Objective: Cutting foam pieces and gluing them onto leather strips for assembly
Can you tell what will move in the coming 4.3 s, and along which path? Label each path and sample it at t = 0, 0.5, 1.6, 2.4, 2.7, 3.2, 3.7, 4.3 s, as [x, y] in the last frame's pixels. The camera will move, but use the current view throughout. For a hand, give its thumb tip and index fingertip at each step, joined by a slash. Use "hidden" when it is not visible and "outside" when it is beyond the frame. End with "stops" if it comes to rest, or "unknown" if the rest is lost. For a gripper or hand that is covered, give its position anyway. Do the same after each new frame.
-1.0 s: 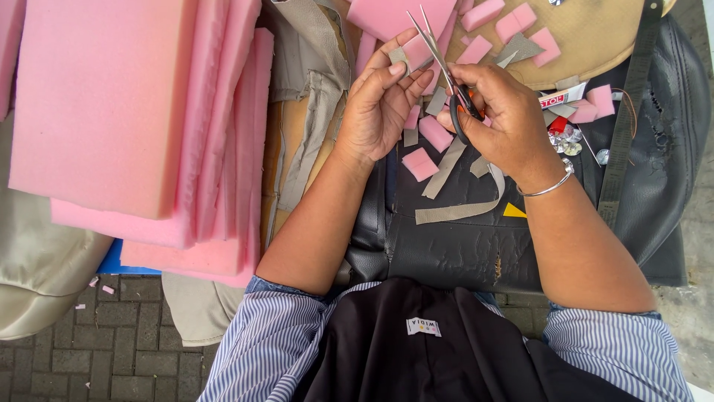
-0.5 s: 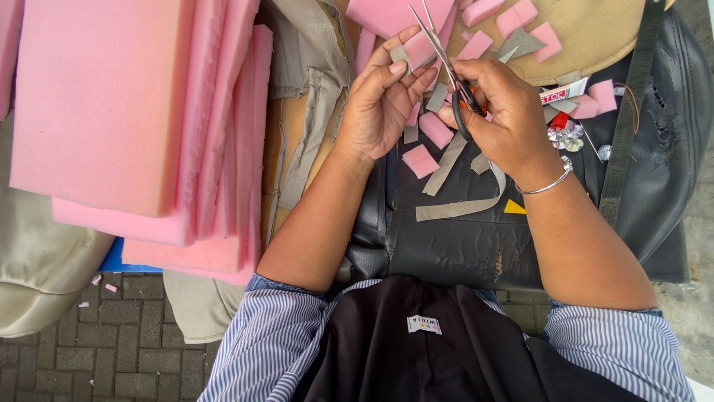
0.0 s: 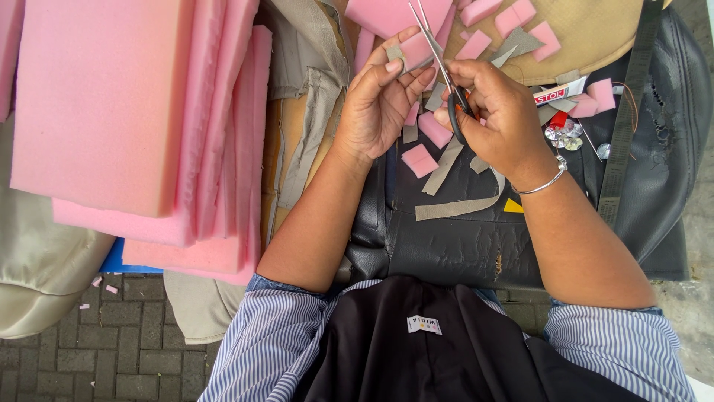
pink foam piece with grey leather strip: [412, 51] [425, 57] [427, 61] [416, 52] [417, 56] [419, 59] [416, 56] [419, 44]
scissors with black and orange handles: [447, 76] [453, 70] [457, 73] [461, 74] [454, 75] [455, 79] [469, 64] [563, 38]
left hand: [400, 65]/[416, 31] [410, 70]/[427, 36] [414, 74]/[428, 39] [420, 76]/[409, 28] [409, 70]/[418, 36] [410, 74]/[423, 37] [412, 72]/[418, 26] [402, 60]/[409, 28]
right hand: [438, 114]/[448, 73] [437, 107]/[451, 80] [440, 107]/[458, 83] [440, 107]/[452, 83] [433, 109]/[451, 89] [438, 110]/[449, 87] [447, 94]/[465, 67] [552, 42]/[576, 35]

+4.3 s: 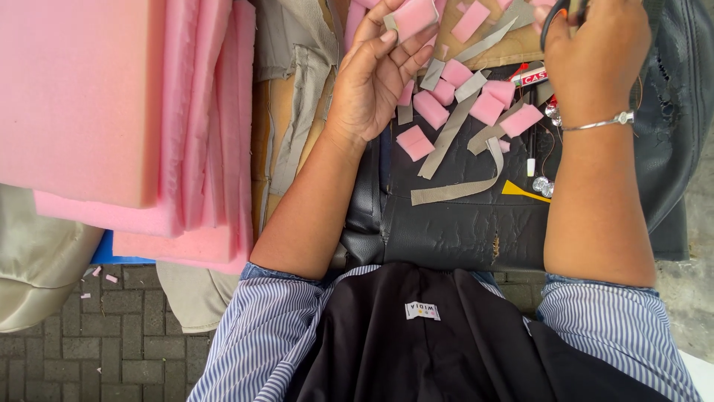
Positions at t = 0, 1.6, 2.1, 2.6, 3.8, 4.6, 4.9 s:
pink foam piece with grey leather strip: [412, 18] [407, 34] [411, 47] [415, 42] stops
scissors with black and orange handles: [567, 9] [542, 10] stops
white glue tube with red nozzle: [533, 76] [533, 76] [529, 71] outside hidden [438, 4] outside
left hand: [394, 36]/[401, 1] [406, 43]/[396, 9] [410, 49]/[409, 13] [411, 44]/[407, 21] [403, 45]/[408, 8] [407, 45]/[414, 10] [407, 45]/[417, 12]

